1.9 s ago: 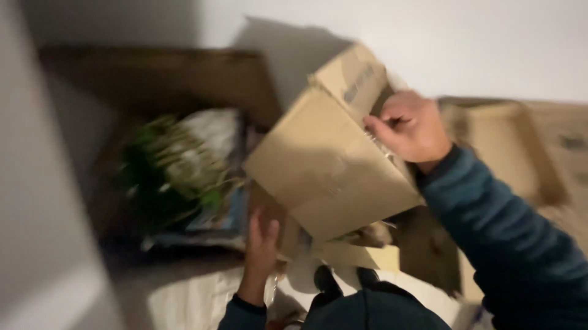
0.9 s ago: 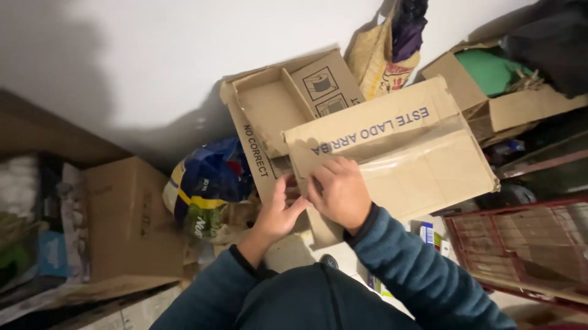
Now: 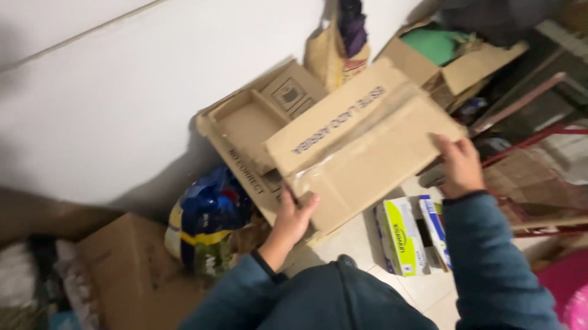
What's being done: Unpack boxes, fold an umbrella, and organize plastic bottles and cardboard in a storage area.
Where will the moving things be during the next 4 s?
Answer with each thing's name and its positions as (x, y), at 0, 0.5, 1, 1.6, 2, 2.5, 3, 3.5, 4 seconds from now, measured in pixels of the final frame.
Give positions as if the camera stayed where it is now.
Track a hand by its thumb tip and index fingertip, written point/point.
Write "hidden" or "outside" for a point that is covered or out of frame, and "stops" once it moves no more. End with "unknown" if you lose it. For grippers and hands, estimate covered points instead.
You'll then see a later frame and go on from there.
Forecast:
cardboard box marked ESTE LADO ARRIBA: (363, 147) (324, 155) (325, 154) (338, 153) (334, 169) (274, 167) (240, 193) (240, 194) (247, 167)
left hand: (318, 197)/(293, 173) (244, 206)/(239, 199) (291, 197)/(264, 164) (295, 154)/(297, 139) (286, 208)/(296, 196) (203, 202)/(194, 157) (144, 248)/(156, 199) (138, 250)/(153, 209) (142, 246)/(159, 232)
right hand: (441, 137)/(439, 138) (350, 203)/(337, 159) (376, 176)/(357, 148) (366, 199)/(350, 153) (384, 176)/(374, 150) (349, 229)/(343, 179) (336, 221)/(307, 207) (326, 183)/(323, 165) (340, 169)/(326, 172)

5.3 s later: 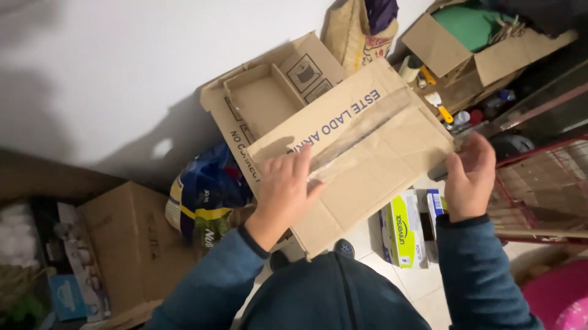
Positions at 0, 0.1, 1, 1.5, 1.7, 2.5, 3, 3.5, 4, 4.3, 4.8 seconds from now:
cardboard box marked ESTE LADO ARRIBA: (349, 154) (352, 154) (356, 146) (356, 146) (355, 145) (351, 149) (352, 149) (354, 148) (353, 149) (349, 148) (353, 137)
left hand: (325, 185)/(308, 144) (316, 182)/(299, 150) (284, 206)/(280, 198) (287, 210)/(279, 194) (288, 210)/(280, 195) (289, 210)/(280, 193) (289, 208)/(280, 192) (287, 207)/(280, 191) (287, 210)/(284, 190) (295, 215)/(280, 183) (300, 203)/(279, 175)
right hand: (453, 154)/(468, 136) (445, 155)/(462, 129) (305, 193)/(301, 169) (307, 182)/(323, 154) (309, 182)/(333, 160) (296, 185)/(309, 175) (297, 199)/(301, 184) (295, 198)/(305, 186) (298, 189)/(303, 180) (304, 167)/(312, 162) (397, 107)/(395, 106)

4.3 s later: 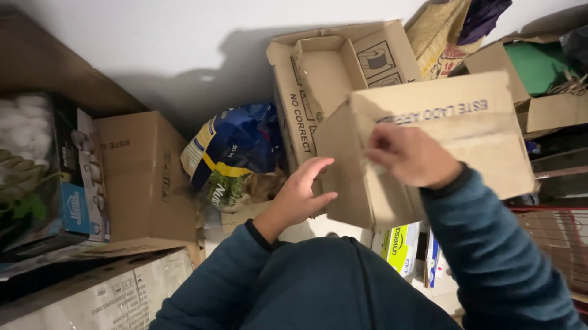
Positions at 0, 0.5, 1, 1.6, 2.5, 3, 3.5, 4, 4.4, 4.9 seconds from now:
left hand: (334, 195)/(331, 159) (337, 186)/(322, 151) (352, 196)/(346, 151) (349, 188)/(344, 151) (341, 180)/(321, 132) (355, 167)/(352, 138) (372, 137)/(357, 134) (374, 131)/(366, 129) (373, 128)/(362, 131) (366, 126)/(357, 126)
right hand: (368, 153)/(376, 151) (491, 130)/(492, 129) (522, 134)/(526, 136) (503, 134)/(507, 133) (362, 149)/(362, 128) (400, 150)/(383, 122) (398, 165)/(403, 140) (397, 140)/(405, 115) (398, 132)/(398, 101) (415, 148)/(428, 124)

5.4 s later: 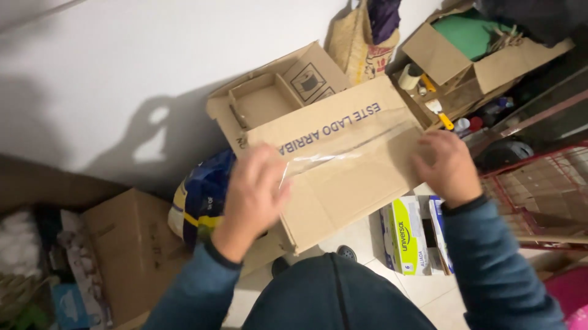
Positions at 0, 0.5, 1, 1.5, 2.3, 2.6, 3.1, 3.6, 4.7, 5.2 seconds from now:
cardboard box marked ESTE LADO ARRIBA: (345, 160) (350, 160) (351, 164) (352, 171) (352, 189) (352, 184) (347, 188) (347, 186) (371, 183) (364, 184)
left hand: (290, 181)/(282, 167) (304, 181)/(300, 149) (316, 170)/(302, 166) (329, 170)/(318, 161) (342, 186)/(331, 182) (343, 186)/(333, 184) (328, 193)/(301, 189) (314, 193)/(298, 188) (342, 177)/(330, 180) (333, 176)/(322, 179)
right hand: (414, 159)/(422, 142) (346, 185)/(346, 151) (340, 179)/(346, 158) (344, 184)/(348, 154) (355, 223)/(349, 199) (357, 222)/(349, 197) (412, 174)/(414, 167) (412, 184)/(413, 170) (351, 193)/(349, 197) (392, 188)/(385, 185)

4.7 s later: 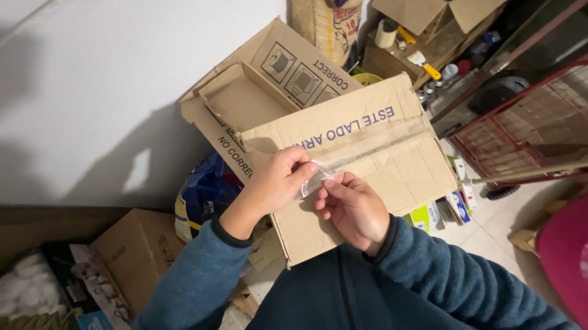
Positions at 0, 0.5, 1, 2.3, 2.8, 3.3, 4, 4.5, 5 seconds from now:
cardboard box marked ESTE LADO ARRIBA: (347, 167) (341, 169) (329, 172) (333, 174) (336, 175) (332, 177) (339, 153) (328, 151) (209, 130)
left hand: (316, 167)/(305, 173) (306, 168)/(297, 173) (297, 179)/(283, 177) (306, 201)/(304, 174) (316, 243)/(305, 193) (248, 235)/(242, 207) (259, 168)/(273, 161) (232, 192)/(247, 185) (80, 247)/(74, 175)
right hand: (329, 180)/(327, 185) (371, 167)/(364, 165) (406, 155)/(407, 153) (351, 223)/(350, 159) (350, 226)/(342, 173) (410, 183)/(424, 142) (324, 209)/(317, 146) (385, 122)/(419, 89) (313, 146)/(309, 128)

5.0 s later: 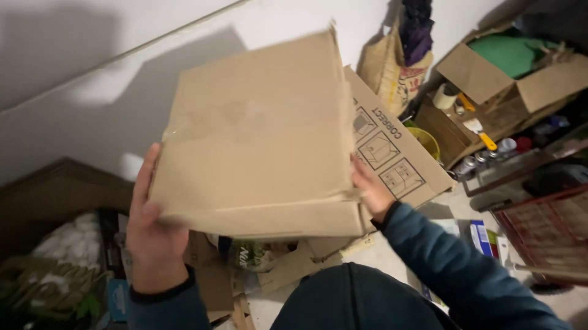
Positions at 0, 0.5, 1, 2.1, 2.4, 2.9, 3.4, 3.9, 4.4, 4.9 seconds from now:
cardboard box marked ESTE LADO ARRIBA: (262, 138) (316, 159) (379, 164) (354, 183) (347, 180) (344, 180) (342, 191) (344, 191) (350, 189) (345, 188)
left hand: (154, 201)/(160, 149) (302, 213)/(278, 162) (362, 253)/(381, 208) (293, 215)/(276, 177) (289, 209)/(262, 174) (295, 207)/(278, 171) (306, 208)/(305, 191) (302, 206)/(305, 192) (294, 178)/(290, 149) (290, 175)/(289, 151)
right hand: (347, 171)/(347, 155) (381, 165)/(375, 148) (501, 170)/(481, 156) (434, 205)/(450, 187) (354, 194)/(355, 159) (365, 189)/(361, 184) (362, 215)/(356, 209) (347, 209)/(339, 192) (354, 209)/(350, 184) (384, 215)/(380, 189)

